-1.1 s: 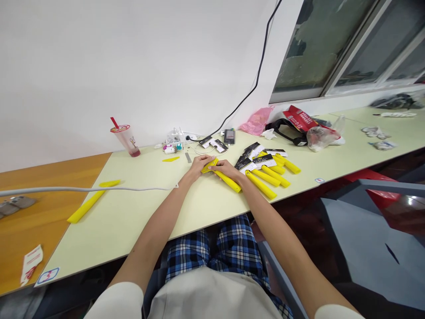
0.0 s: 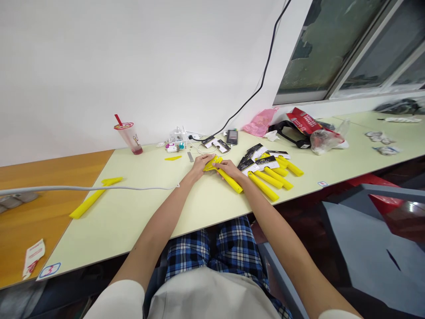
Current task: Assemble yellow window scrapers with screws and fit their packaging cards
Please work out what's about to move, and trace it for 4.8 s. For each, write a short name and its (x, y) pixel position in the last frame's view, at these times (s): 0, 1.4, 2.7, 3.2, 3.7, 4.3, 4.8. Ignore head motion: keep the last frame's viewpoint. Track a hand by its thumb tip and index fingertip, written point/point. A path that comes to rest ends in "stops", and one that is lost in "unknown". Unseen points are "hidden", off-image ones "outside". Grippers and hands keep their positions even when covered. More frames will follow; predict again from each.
yellow window scraper: (225, 175) (225, 175) (227, 172) (227, 172) (227, 172) (231, 169) (226, 169)
yellow scraper clamp plate: (212, 163) (214, 163) (219, 156) (219, 157) (215, 152) (217, 157) (217, 145)
left hand: (217, 154)/(215, 157) (218, 158)/(216, 157) (224, 155)/(225, 154) (220, 158)/(219, 158) (214, 157)/(209, 156) (214, 159)/(213, 161) (217, 148)/(214, 148)
right hand: (210, 165)/(216, 169) (210, 163)/(216, 169) (214, 155)/(218, 163) (215, 155)/(217, 161) (214, 155)/(220, 161) (226, 149)/(230, 156) (217, 153)/(223, 158)

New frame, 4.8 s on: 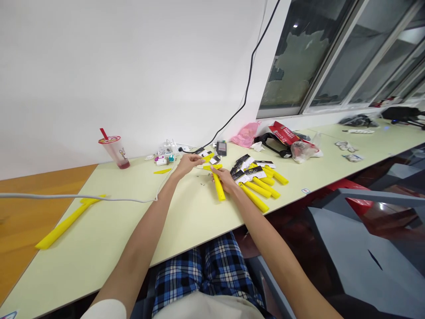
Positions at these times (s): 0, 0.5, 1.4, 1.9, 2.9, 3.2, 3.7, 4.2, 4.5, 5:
yellow scraper clamp plate: (207, 158) (208, 166) (208, 167) (209, 163) (212, 165) stops
left hand: (207, 161)/(204, 161) (209, 166)/(206, 167) (208, 170)/(202, 170) (208, 166)/(204, 164) (212, 166)/(208, 165) (214, 165)/(209, 164) (215, 162)/(210, 164) (214, 163)/(209, 164) (214, 165)/(212, 164) (212, 167)/(212, 164)
right hand: (208, 165)/(214, 170) (208, 164)/(212, 170) (212, 163)/(216, 168) (212, 161)/(215, 167) (207, 166)/(211, 170) (208, 166)/(212, 168) (209, 164)/(213, 168) (209, 165)/(213, 168) (210, 165)/(213, 166) (218, 158)/(215, 165)

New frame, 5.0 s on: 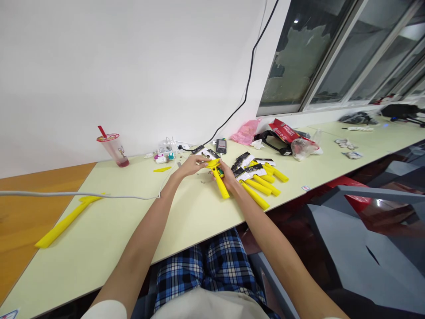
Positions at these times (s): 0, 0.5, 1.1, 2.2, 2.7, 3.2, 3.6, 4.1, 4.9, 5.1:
right hand: (218, 155)/(215, 163) (217, 156)/(214, 162) (210, 163)/(211, 166) (206, 166)/(209, 170) (205, 167)/(209, 171) (203, 171)/(209, 175) (203, 170)/(208, 175) (204, 169)/(209, 174) (206, 166)/(210, 170) (207, 166)/(212, 169)

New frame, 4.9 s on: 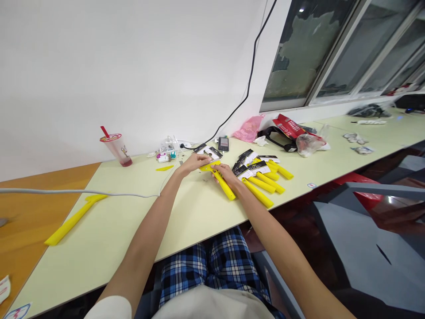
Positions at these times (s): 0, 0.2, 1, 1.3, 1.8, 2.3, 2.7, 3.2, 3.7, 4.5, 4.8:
yellow window scraper: (220, 181) (221, 181) (226, 173) (224, 174) (221, 178) (219, 180) (219, 179) (221, 174) (218, 168) (172, 183) (174, 186)
left hand: (215, 162)/(213, 163) (211, 165)/(209, 165) (214, 165)/(212, 164) (214, 165)/(210, 163) (216, 150)/(210, 154) (220, 165)/(215, 163) (219, 161)/(214, 158) (230, 181)/(222, 160) (219, 178)/(223, 159) (175, 186)/(176, 165) (176, 191)/(182, 167)
right hand: (208, 164)/(212, 168) (209, 164)/(214, 167) (222, 155)/(225, 159) (220, 155)/(223, 160) (211, 161)/(215, 164) (208, 167)/(212, 167) (209, 165)/(213, 166) (217, 158)/(220, 163) (217, 160)/(218, 161) (213, 164)/(217, 163) (222, 158)/(227, 156)

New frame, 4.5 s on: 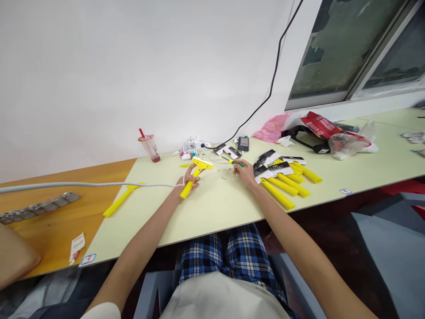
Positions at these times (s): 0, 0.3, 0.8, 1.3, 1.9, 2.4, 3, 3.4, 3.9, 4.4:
yellow window scraper: (193, 177) (195, 180) (196, 177) (201, 183) (201, 186) (207, 189) stops
left hand: (196, 180)/(197, 162) (197, 184)/(203, 163) (199, 180)/(199, 162) (204, 183)/(205, 171) (206, 185)/(208, 174) (209, 189)/(214, 179) (211, 190)/(217, 180) stops
right hand: (231, 162)/(235, 162) (240, 157)/(246, 155) (238, 158)/(244, 150) (234, 159)/(241, 153) (237, 157)/(244, 153) (237, 157)/(244, 156) stops

